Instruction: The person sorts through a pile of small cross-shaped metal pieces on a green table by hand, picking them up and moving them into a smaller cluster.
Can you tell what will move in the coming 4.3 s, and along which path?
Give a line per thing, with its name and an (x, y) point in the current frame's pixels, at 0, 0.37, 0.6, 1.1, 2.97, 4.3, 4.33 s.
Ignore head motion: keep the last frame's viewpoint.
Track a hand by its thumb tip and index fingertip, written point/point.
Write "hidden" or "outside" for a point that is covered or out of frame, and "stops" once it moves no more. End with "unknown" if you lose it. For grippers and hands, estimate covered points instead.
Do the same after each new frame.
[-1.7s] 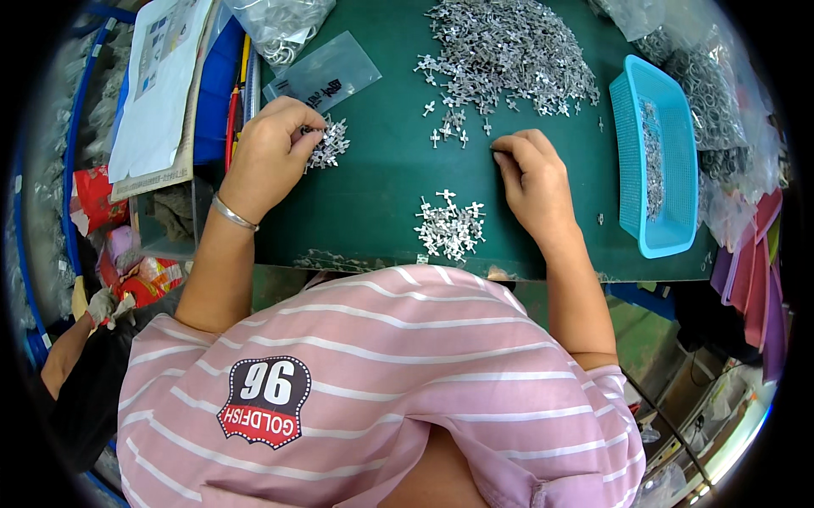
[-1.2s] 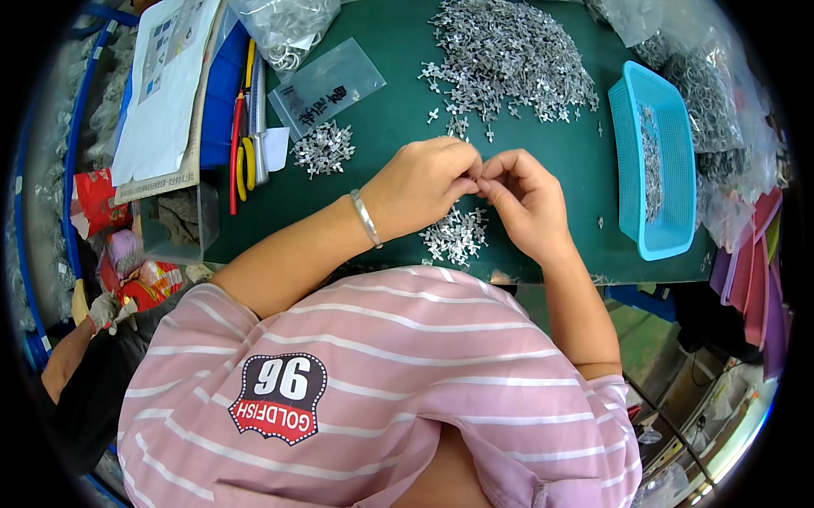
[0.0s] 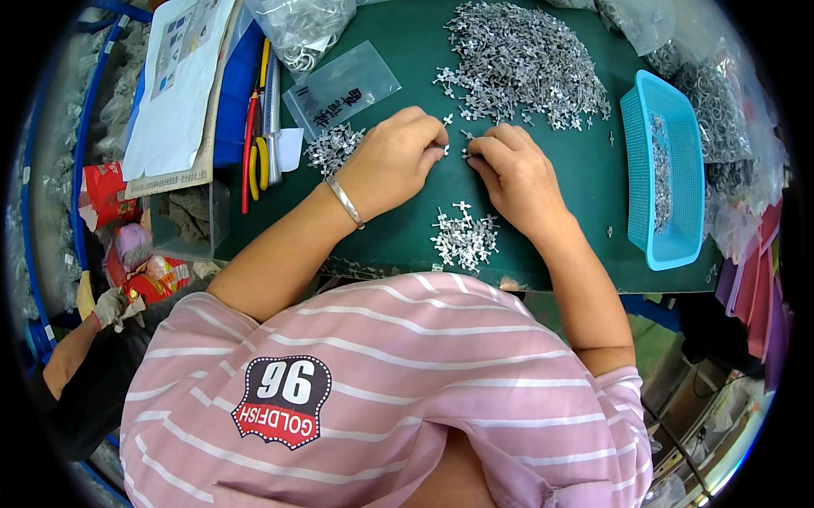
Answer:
small metal cross: (466, 154) (481, 174) (483, 175) (450, 148) hidden hidden hidden
left hand: (435, 150)/(440, 139) (449, 155)/(455, 143) (447, 144)/(454, 133) (437, 162)/(438, 154) (474, 146)/(475, 144) (435, 157)/(436, 147) (435, 158)/(436, 150)
right hand: (476, 162)/(476, 153) (496, 177)/(496, 171) (505, 176)/(503, 169) (491, 172)/(488, 164) unknown

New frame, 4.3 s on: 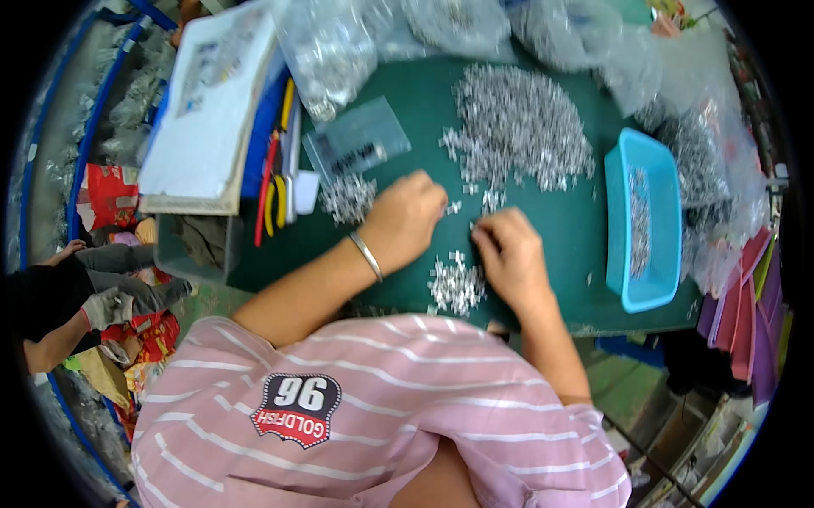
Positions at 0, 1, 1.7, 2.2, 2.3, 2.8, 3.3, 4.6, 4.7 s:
left hand: (437, 211)/(439, 204) (454, 208)/(452, 203) (454, 208)/(453, 204) (220, 27)/(210, 10) (127, 3)/outside (419, 220)/(424, 188) (398, 212)/(401, 201) (454, 206)/(456, 197) (455, 204)/(456, 195)
right hand: (483, 232)/(486, 228) (488, 219)/(492, 215) (482, 215)/(486, 211) (484, 220)/(488, 215) (484, 219)/(488, 214) (485, 221)/(488, 217) (510, 226)/(513, 224) (484, 191)/(483, 188) (481, 186)/(481, 185)

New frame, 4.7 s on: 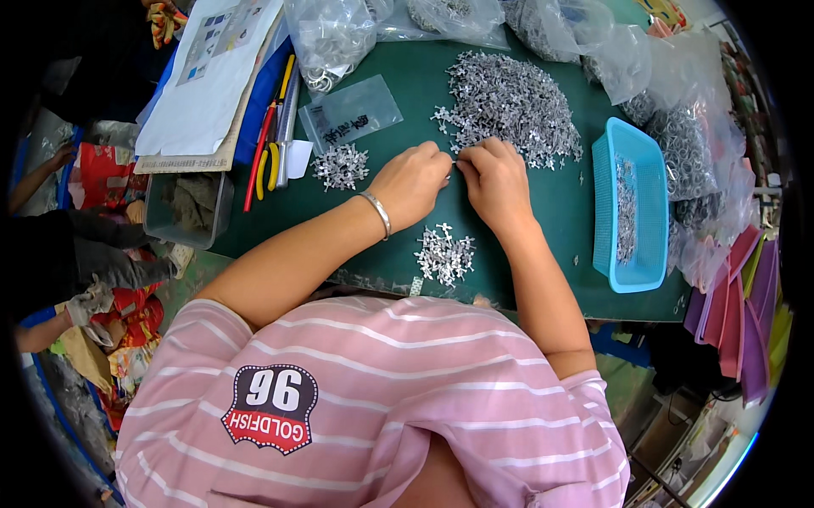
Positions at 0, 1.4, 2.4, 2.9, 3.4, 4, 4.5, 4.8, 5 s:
small metal cross: hidden hidden (449, 181) (441, 197) (443, 196) hidden hidden hidden hidden
small metal cross: hidden hidden hidden (468, 170) (468, 170) (468, 170) (468, 170) (462, 179) (457, 184)
small metal cross: hidden hidden hidden hidden hidden (486, 175) (487, 177) (482, 195) (481, 196)
left hand: (440, 181)/(441, 172) (468, 187)/(465, 167) (415, 172)/(418, 162) (430, 191)/(438, 188) (436, 192)/(438, 186) (436, 194)/(438, 190) (449, 199)/(452, 193) (461, 174)/(465, 167) (451, 180)/(457, 175)
right hand: (465, 162)/(466, 161) (473, 175)/(473, 171) (505, 208)/(503, 201) (478, 187)/(476, 183) (476, 196)/(473, 190) (469, 203)/(471, 202) (489, 185)/(491, 179) (494, 205)/(494, 197) (499, 200)/(500, 194)

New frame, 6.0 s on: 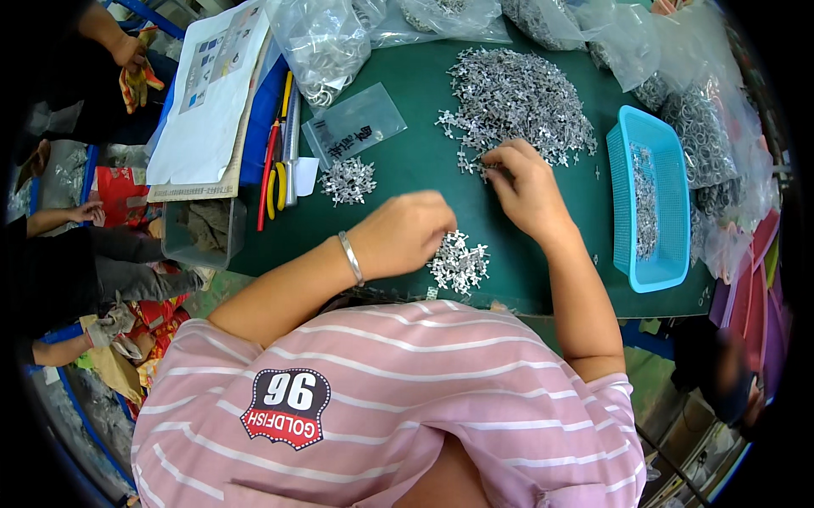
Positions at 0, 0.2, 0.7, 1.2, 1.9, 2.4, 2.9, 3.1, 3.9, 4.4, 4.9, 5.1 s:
left hand: (439, 227)/(447, 223) (454, 166)/(459, 155) (439, 177)/(449, 164) (448, 181)/(449, 175) (434, 185)/(436, 175) (454, 182)/(455, 172) (460, 188)/(461, 165) (465, 182)/(469, 166) (448, 173)/(457, 154) (451, 186)/(454, 172) (459, 182)/(458, 166) (463, 183)/(461, 173)
right hand: (491, 174)/(489, 163) (489, 176)/(487, 163) (478, 169)/(474, 158) (497, 186)/(493, 174) (488, 167)/(481, 161) (508, 189)/(508, 173) (510, 187)/(513, 170) (495, 187)/(494, 174) (494, 174)/(487, 164) (471, 195)/(467, 172) (477, 187)/(475, 170) (476, 188)/(473, 171)

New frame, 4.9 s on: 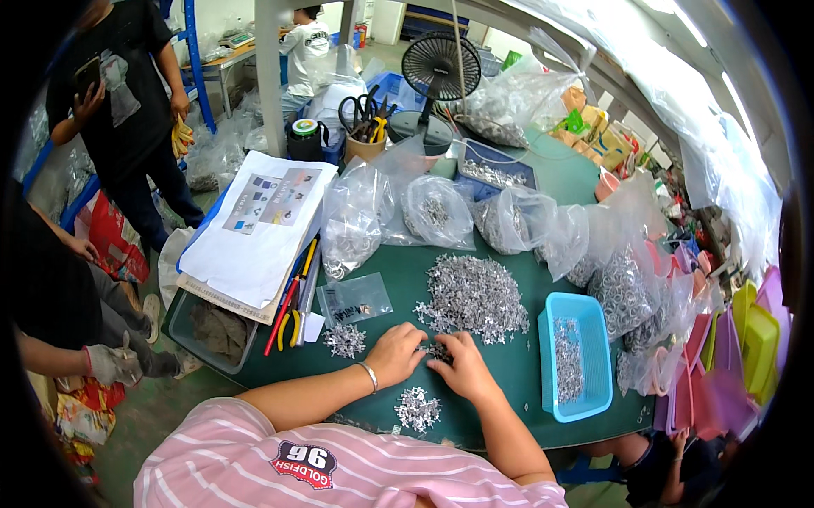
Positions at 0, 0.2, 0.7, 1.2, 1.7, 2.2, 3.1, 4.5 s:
left hand: (423, 352)/(424, 341) (425, 353)/(425, 346) (422, 346)/(422, 341) (413, 357)/(418, 347) (415, 353)/(419, 346) (409, 352)/(414, 347) (377, 388)/(376, 380) (421, 366)/(422, 352)
right hand: (436, 357)/(436, 345) (435, 358)/(434, 345) (449, 346)/(448, 339) (451, 362)/(449, 354) (434, 352)/(437, 347) (460, 373)/(460, 369) (446, 353)/(447, 345) (438, 364)/(439, 358)

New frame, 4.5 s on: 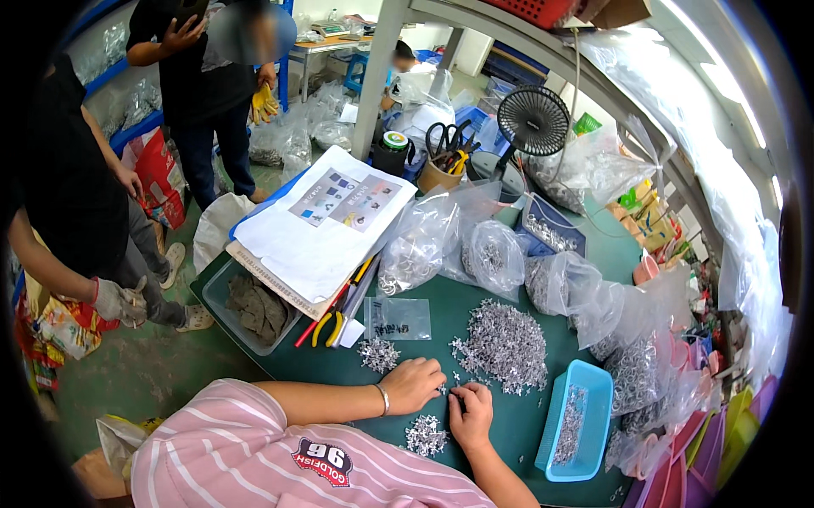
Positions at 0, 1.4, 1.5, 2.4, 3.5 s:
left hand: (436, 395)/(441, 382) (449, 395)/(451, 393) (449, 395)/(451, 393) (434, 390)/(444, 386) (431, 375)/(440, 367)
right hand: (452, 398)/(456, 392) (478, 386)/(478, 385) (482, 378)/(482, 378) (503, 385)/(499, 367) (479, 406)/(480, 395)

